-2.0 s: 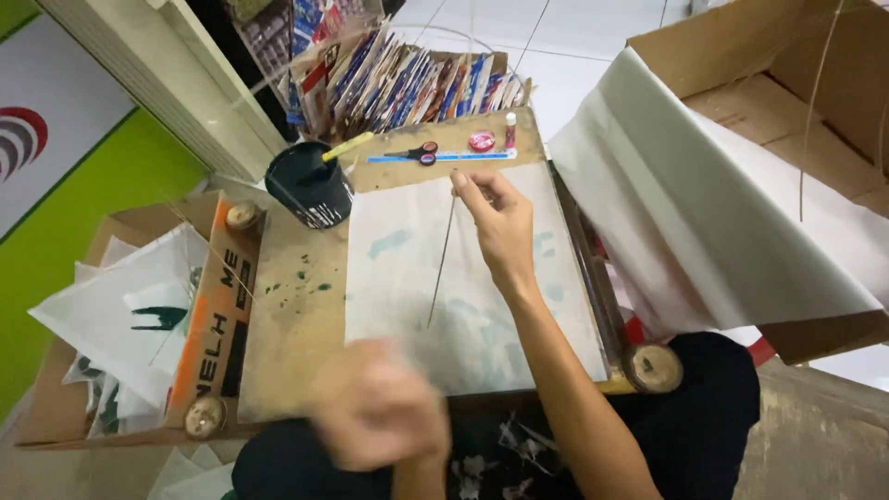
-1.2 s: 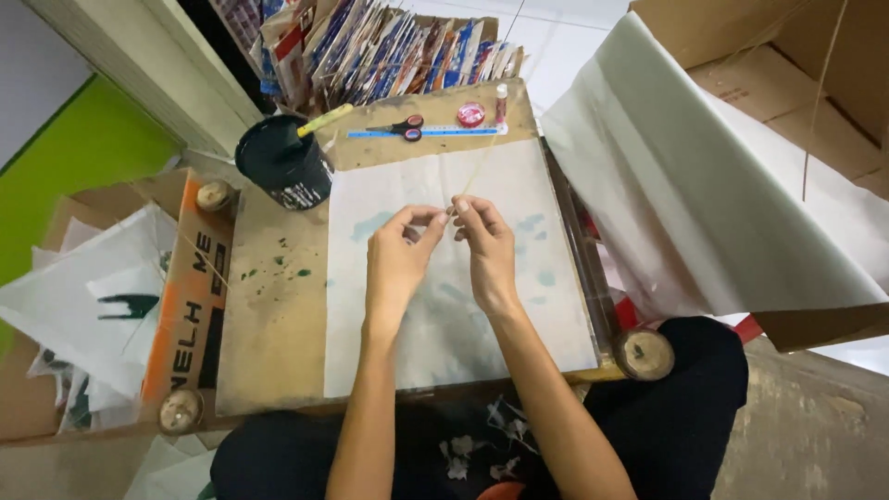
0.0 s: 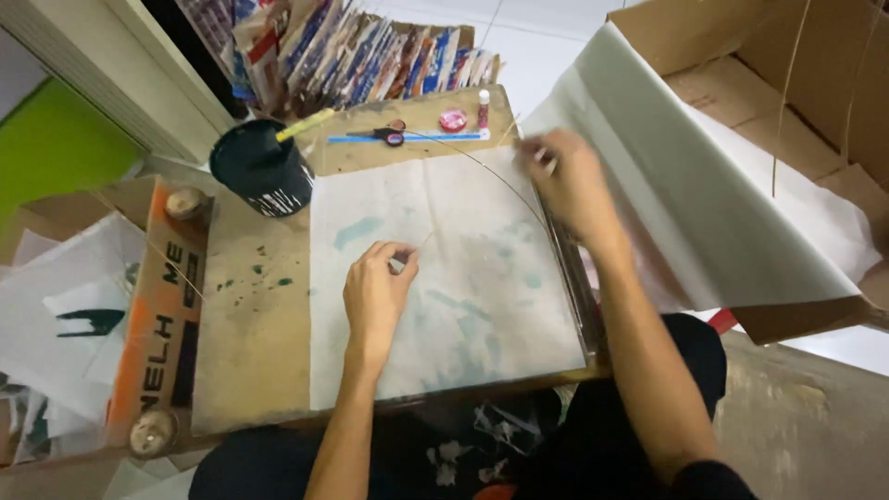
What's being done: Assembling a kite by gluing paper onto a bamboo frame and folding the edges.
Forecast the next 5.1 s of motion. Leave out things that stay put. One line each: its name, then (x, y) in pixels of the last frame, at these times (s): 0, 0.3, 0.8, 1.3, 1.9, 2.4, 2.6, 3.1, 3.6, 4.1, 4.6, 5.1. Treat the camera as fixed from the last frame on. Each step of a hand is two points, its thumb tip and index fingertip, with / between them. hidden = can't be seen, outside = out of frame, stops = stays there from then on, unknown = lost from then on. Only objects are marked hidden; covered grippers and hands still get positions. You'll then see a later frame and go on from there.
bamboo kite frame: (451, 212) (456, 228) (461, 231) (463, 238) (463, 248) (462, 249) (472, 244) (466, 248) (468, 249) (461, 257) (449, 261) (463, 262)
left hand: (414, 258)/(414, 258) (412, 265)/(415, 266) (421, 269)/(421, 272) (428, 282)/(426, 286) (424, 290)/(426, 292) (496, 206)/(489, 204) (503, 206)/(497, 206) (499, 204)/(494, 210) stops
right hand: (525, 165)/(520, 150) (531, 157)/(526, 144) (536, 170)/(526, 167) (522, 170)/(525, 171) (527, 181)/(525, 182) (523, 180)/(524, 182) (527, 179)/(529, 182) (530, 178)/(531, 185) (531, 181)/(529, 186) (521, 186)/(534, 193) unknown

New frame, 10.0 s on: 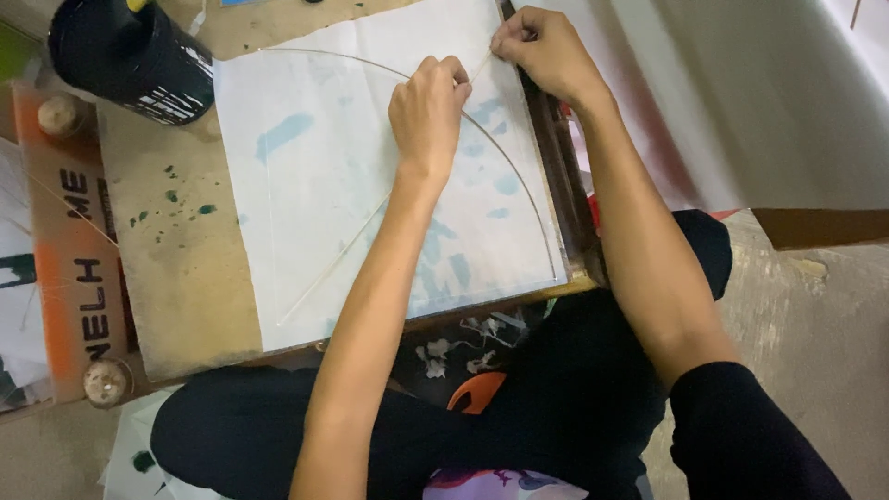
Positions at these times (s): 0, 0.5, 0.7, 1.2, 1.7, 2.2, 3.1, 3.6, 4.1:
left hand: (454, 85)/(456, 91) (458, 84)/(479, 65) (449, 88)/(480, 69) (456, 87)/(481, 69) (451, 108)/(461, 109) (447, 109)/(459, 102) (437, 139)/(445, 126) (422, 161)/(428, 147) (416, 186)/(415, 160)
right hand: (500, 46)/(497, 49) (501, 50)/(500, 50) (501, 54)/(509, 34) (500, 44)/(510, 33) (494, 50)/(499, 46) (493, 56)/(489, 55) (458, 95)/(479, 87) (443, 114)/(482, 84) (448, 122)/(448, 111)

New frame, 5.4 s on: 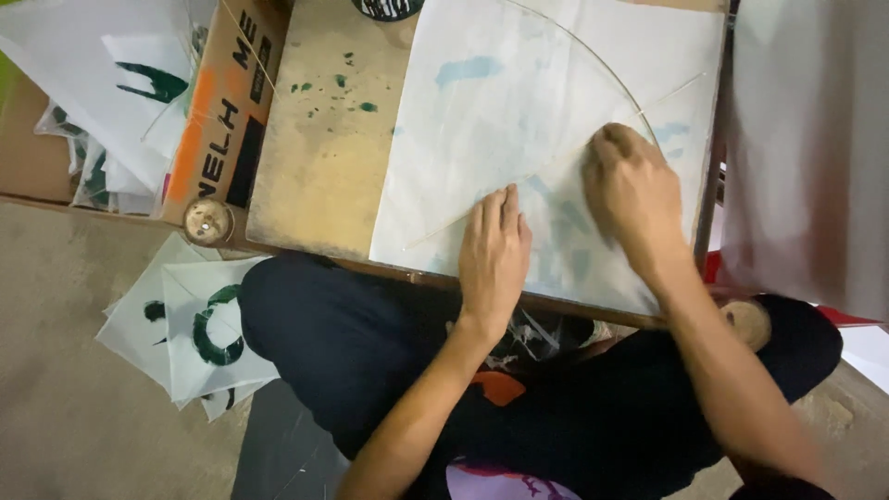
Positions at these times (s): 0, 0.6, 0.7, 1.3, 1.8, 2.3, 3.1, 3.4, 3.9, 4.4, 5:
left hand: (523, 217)/(514, 191) (520, 227)/(514, 189) (517, 228)/(510, 192) (464, 260)/(446, 230) (445, 274)/(437, 248) (424, 276)/(415, 244) (455, 258)/(449, 234) (504, 224)/(501, 199) (486, 69)/(495, 12) (482, 40)/(495, 4) (482, 47)/(496, 9)
right hand: (594, 160)/(591, 146) (525, 209)/(518, 192) (525, 206)/(518, 188) (522, 210)/(513, 188) (457, 256)/(450, 237) (429, 266)/(423, 252) (506, 230)/(486, 208) (522, 215)/(502, 197) (535, 39)/(517, 0) (504, 43)/(500, 23) (515, 28)/(505, 27)

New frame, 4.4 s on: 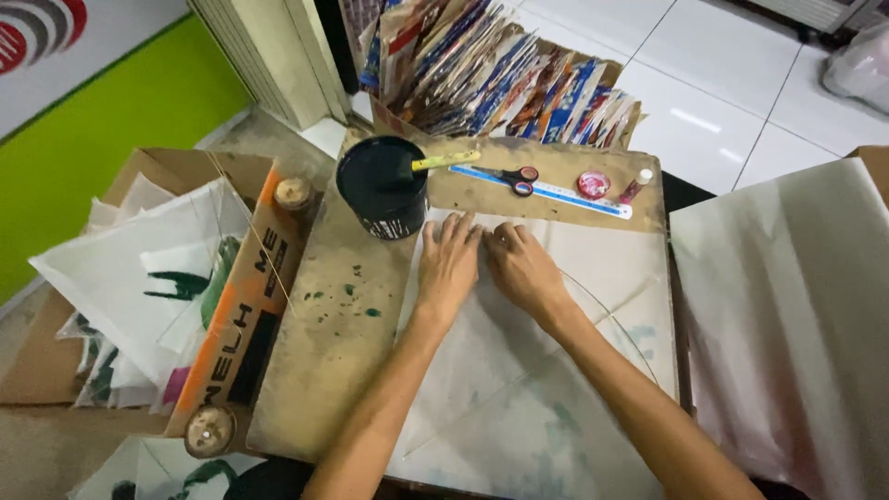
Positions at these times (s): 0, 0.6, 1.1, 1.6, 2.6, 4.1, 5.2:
left hand: (469, 255)/(478, 229) (470, 262)/(480, 235) (466, 259)/(473, 228) (466, 263)/(478, 238) (661, 483)/(702, 482) (652, 486)/(688, 483) (653, 464)/(687, 459)
right hand: (488, 256)/(484, 240) (497, 252)/(488, 245) (509, 247)/(493, 238) (532, 263)/(513, 244) outside outside (686, 484)/(671, 471)

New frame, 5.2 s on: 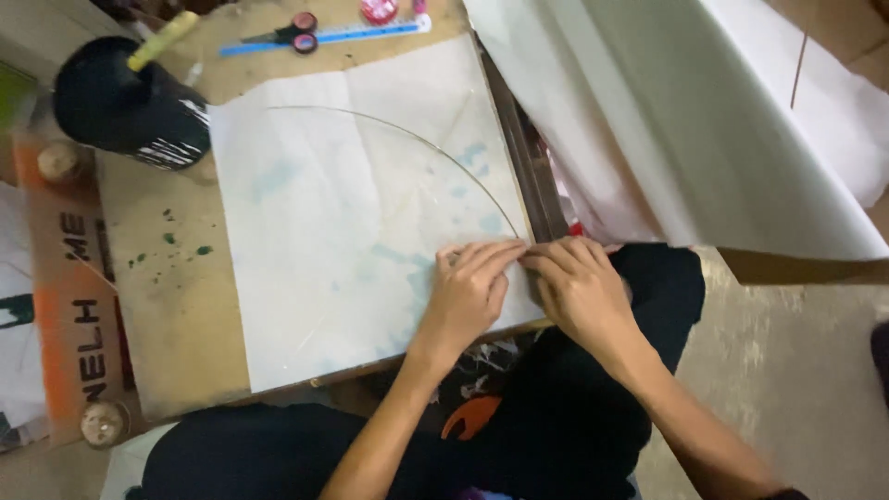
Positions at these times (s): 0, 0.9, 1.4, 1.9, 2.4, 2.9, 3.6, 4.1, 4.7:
left hand: (500, 268)/(529, 251) (426, 201)/(432, 174) (380, 170)/(381, 136) (391, 170)/(397, 148) (442, 149)/(447, 129) (459, 140)/(462, 123) (454, 132)/(457, 121) (452, 121)/(446, 120) (456, 120)/(451, 118)
right hand: (539, 273)/(524, 267) (454, 165)/(438, 152) (410, 148)/(388, 130) (473, 96)/(456, 76) (471, 94)/(482, 79) (469, 94)/(494, 80) (487, 88)/(494, 79) (490, 91)/(491, 84) (472, 95)/(492, 79)

